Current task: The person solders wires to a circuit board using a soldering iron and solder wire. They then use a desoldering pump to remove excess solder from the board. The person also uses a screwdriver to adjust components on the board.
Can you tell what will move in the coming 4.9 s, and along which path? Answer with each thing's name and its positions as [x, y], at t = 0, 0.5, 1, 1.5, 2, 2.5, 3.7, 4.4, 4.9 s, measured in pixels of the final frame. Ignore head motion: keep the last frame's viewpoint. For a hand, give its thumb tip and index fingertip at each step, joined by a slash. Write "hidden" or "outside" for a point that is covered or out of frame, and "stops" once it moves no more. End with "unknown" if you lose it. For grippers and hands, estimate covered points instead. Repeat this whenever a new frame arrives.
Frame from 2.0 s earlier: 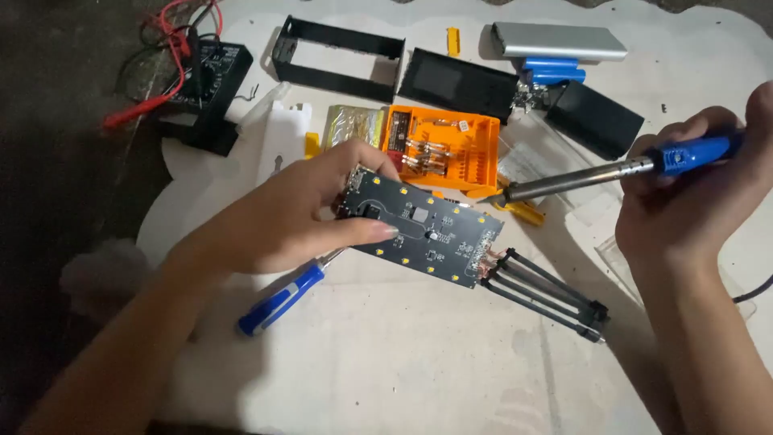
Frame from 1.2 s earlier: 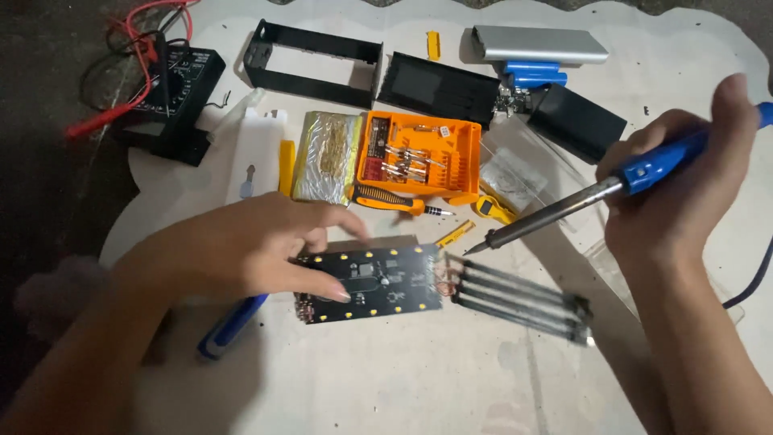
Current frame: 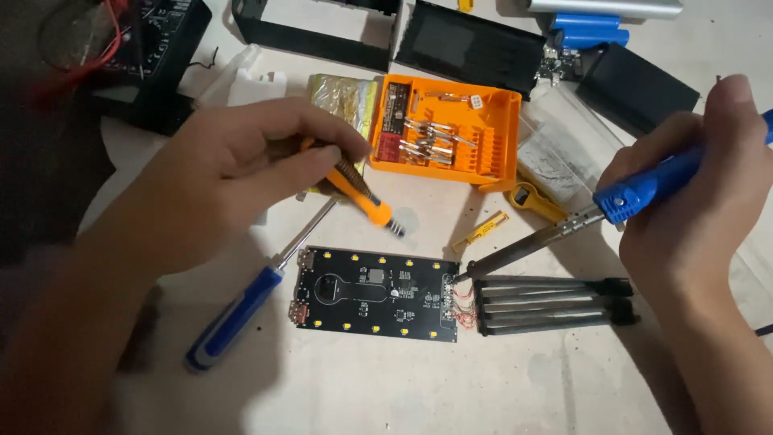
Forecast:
blue-handled soldering iron: [606, 207] [602, 208] [601, 213] [603, 212] [603, 214] [605, 218] stops
orange and black precision screwdriver: [358, 191] [371, 175] [398, 204] stops
blue-handled flathead screwdriver: [263, 283] [263, 283] [277, 282] [300, 275] [326, 267] stops
left hand: [326, 160]/[364, 154] [343, 183]/[345, 147] [291, 255]/[307, 247] [328, 275]/[412, 271] [379, 281]/[421, 287] [374, 277]/[379, 303] [398, 281]/[391, 302] [401, 289]/[399, 299] [396, 284]/[383, 301]
right hand: [721, 90]/[630, 176] [717, 90]/[632, 175] [713, 93]/[643, 180] [725, 90]/[645, 177] [707, 99]/[645, 177] [619, 136]/[636, 163] [717, 112]/[650, 182] [719, 113]/[644, 172] [724, 114]/[660, 179]

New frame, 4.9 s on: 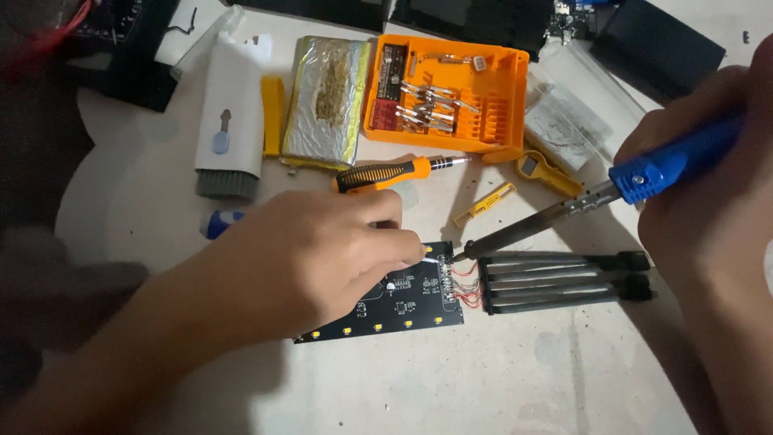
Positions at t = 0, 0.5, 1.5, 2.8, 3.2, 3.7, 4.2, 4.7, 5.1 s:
left hand: [395, 258]/[381, 275] [395, 266]/[401, 273] [386, 258]/[373, 278] [399, 262]/[413, 264] [397, 261]/[409, 268] [398, 261]/[401, 270] [396, 260]/[395, 273] [369, 261]/[383, 280] [366, 256]/[377, 275]
right hand: [764, 56]/[684, 138] [754, 52]/[667, 143] [715, 88]/[692, 118] [762, 45]/[636, 155] [738, 52]/[634, 147] [744, 61]/[664, 135] [753, 52]/[639, 146] [761, 52]/[662, 157] [756, 52]/[661, 155]

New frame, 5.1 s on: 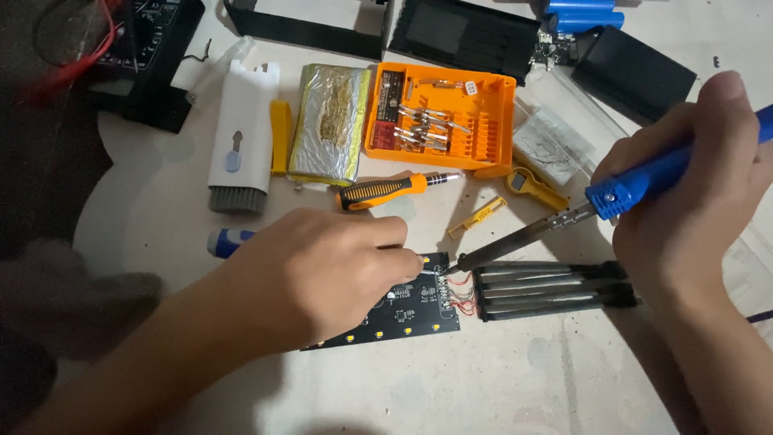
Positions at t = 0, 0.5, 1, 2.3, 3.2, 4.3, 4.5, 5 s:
orange and black precision screwdriver: [395, 188] [395, 188] [404, 218] [401, 191] stops
blue-handled flathead screwdriver: [324, 259] [373, 191] [339, 237] stops
left hand: [366, 266]/[377, 284] [403, 188]/[426, 136] [396, 240]/[420, 222] [376, 249]/[357, 262] [361, 245]/[343, 268] [361, 250]/[351, 263] stops
right hand: [711, 82]/[637, 171] [714, 81]/[637, 171] [724, 78]/[625, 167] stops

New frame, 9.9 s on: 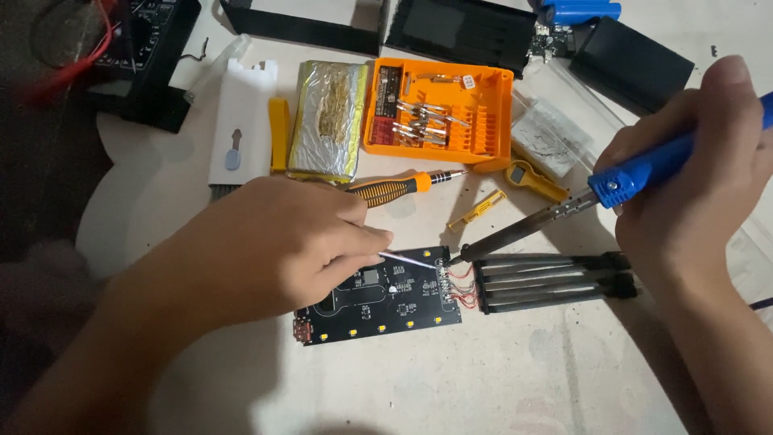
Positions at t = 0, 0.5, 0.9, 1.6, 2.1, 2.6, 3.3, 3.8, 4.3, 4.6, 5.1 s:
blue-handled flathead screwdriver: [342, 239] [341, 239] [341, 239] [342, 240] [342, 240] [341, 239] [341, 239] [346, 243] [347, 245] [347, 245] [345, 260]
left hand: [357, 245]/[342, 268] [358, 248]/[357, 265] [355, 246]/[348, 267] [359, 245]/[344, 270] [360, 246]/[340, 270] [364, 250]/[349, 271] [362, 249]/[354, 268] [388, 264]/[354, 275] [334, 251]/[327, 281] [339, 246]/[325, 281] [363, 275]/[369, 276]
right hand: [709, 71]/[625, 158] [712, 67]/[629, 161] [708, 72]/[639, 156] [712, 70]/[633, 160] [709, 70]/[636, 157] [705, 69]/[630, 160] [700, 71]/[615, 161] [724, 64]/[642, 158] [711, 73]/[633, 157] [719, 66]/[637, 159] [726, 73]/[643, 164]

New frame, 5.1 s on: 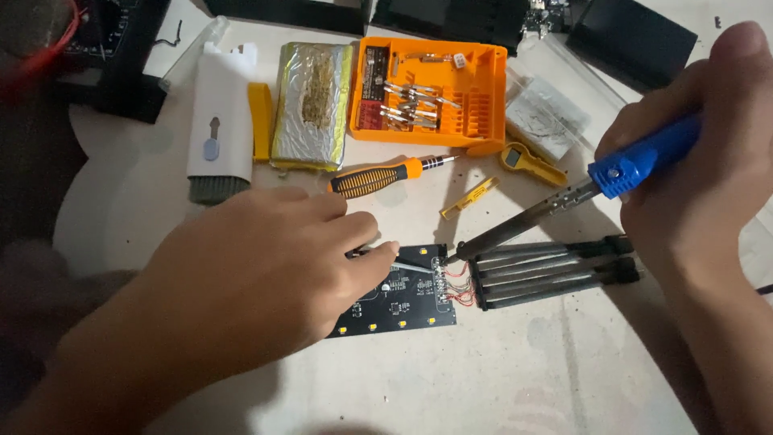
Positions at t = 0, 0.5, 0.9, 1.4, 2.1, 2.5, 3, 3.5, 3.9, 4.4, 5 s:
blue-handled flathead screwdriver: [332, 250] [318, 252] [307, 267] [313, 267] [312, 263] [310, 276] [309, 264] [313, 253] [310, 258] [313, 256] [315, 225]
left hand: [351, 266]/[358, 267] [339, 259]/[348, 271] [345, 285]/[337, 301] [339, 288]/[356, 297] [339, 282]/[355, 269] [361, 282]/[347, 303] [344, 267]/[354, 279] [338, 273]/[354, 277] [348, 273]/[357, 271] [354, 272]/[371, 262] [314, 253]/[331, 267]
right hand: [736, 34]/[644, 140] [734, 38]/[636, 139] [736, 48]/[637, 142] [693, 89]/[684, 34] [728, 55]/[632, 145] [679, 100]/[726, 34] [719, 45]/[627, 150] [718, 68]/[635, 87] [727, 49]/[630, 149] [730, 39]/[629, 153] [709, 40]/[631, 143]

